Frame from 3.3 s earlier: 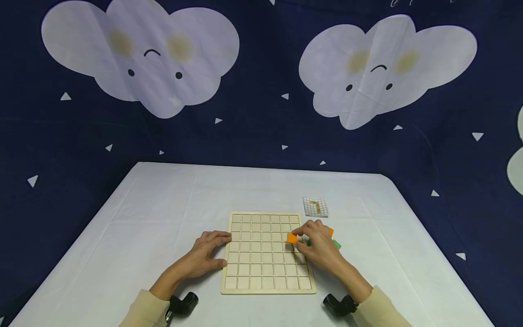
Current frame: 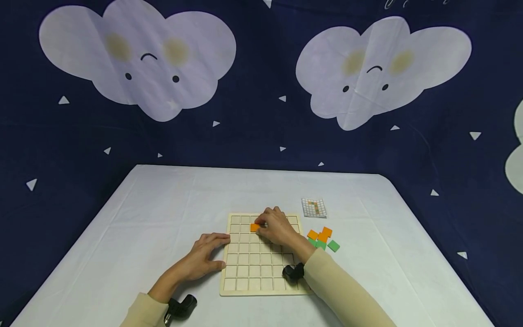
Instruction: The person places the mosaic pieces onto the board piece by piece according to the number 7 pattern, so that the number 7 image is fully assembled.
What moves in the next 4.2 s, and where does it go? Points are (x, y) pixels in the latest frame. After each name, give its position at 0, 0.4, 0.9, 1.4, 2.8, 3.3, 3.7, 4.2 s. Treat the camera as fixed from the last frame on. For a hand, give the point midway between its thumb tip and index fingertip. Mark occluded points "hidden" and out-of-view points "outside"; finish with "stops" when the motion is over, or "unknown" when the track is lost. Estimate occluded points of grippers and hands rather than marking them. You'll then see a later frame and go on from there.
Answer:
right hand: (256, 228) (259, 227) (273, 225) (292, 229) (335, 243) (337, 247) stops

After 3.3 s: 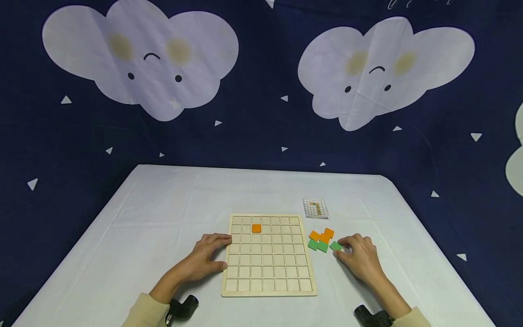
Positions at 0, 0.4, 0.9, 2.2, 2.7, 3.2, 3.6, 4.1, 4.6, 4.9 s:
green square mosaic tile: (336, 246) (335, 246) (335, 246) (300, 233) (285, 229) (275, 226) (271, 226) (268, 228) stops
right hand: (339, 248) (340, 248) (340, 248) (304, 235) (288, 231) (278, 227) (273, 227) (270, 228) stops

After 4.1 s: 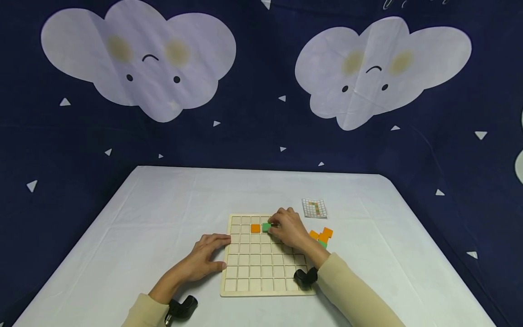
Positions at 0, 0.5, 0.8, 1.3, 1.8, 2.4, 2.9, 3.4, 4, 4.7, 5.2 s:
right hand: (269, 228) (267, 229) (267, 229) (270, 226) (285, 222) (304, 222) (318, 225) (329, 229) (333, 233) stops

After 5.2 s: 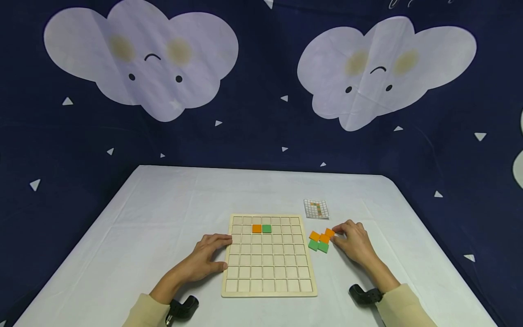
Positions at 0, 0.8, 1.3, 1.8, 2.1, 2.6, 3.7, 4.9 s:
orange square mosaic tile: (329, 233) (324, 231) (311, 230) (295, 228) (287, 228) (280, 226) (277, 229) (276, 230)
right hand: (335, 235) (329, 232) (314, 232) (298, 230) (290, 229) (283, 226) (279, 230) (299, 226)

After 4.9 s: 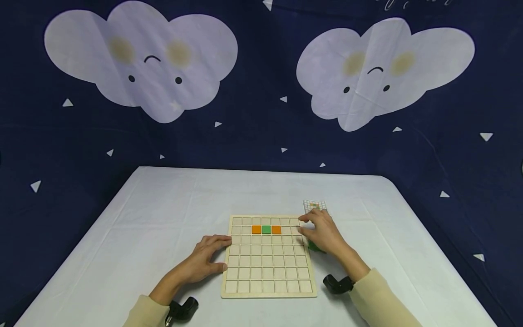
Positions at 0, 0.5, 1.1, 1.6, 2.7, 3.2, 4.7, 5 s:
green square mosaic tile: (322, 248) (322, 248) (322, 248) (322, 248) (326, 251) (325, 250) (289, 237) (282, 237)
right hand: (299, 226) (313, 230) (324, 242) (325, 249) (330, 254) (329, 252) (293, 238) (285, 238)

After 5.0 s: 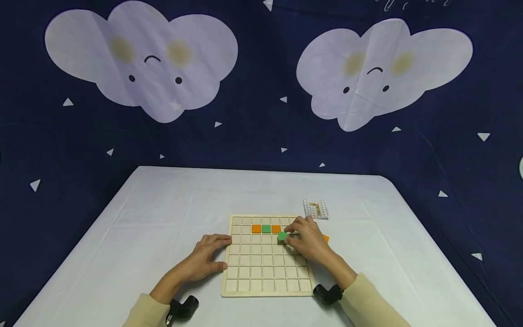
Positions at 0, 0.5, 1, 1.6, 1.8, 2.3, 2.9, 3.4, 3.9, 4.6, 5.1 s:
orange square mosaic tile: (326, 239) (326, 239) (326, 239) (326, 239) (326, 239) (326, 239) (326, 239) (325, 239) (324, 239) (320, 237) (305, 240)
right hand: (285, 237) (281, 237) (279, 238) (280, 238) (283, 236) (300, 234) (318, 235) (327, 240) (329, 241) (324, 239) (309, 242)

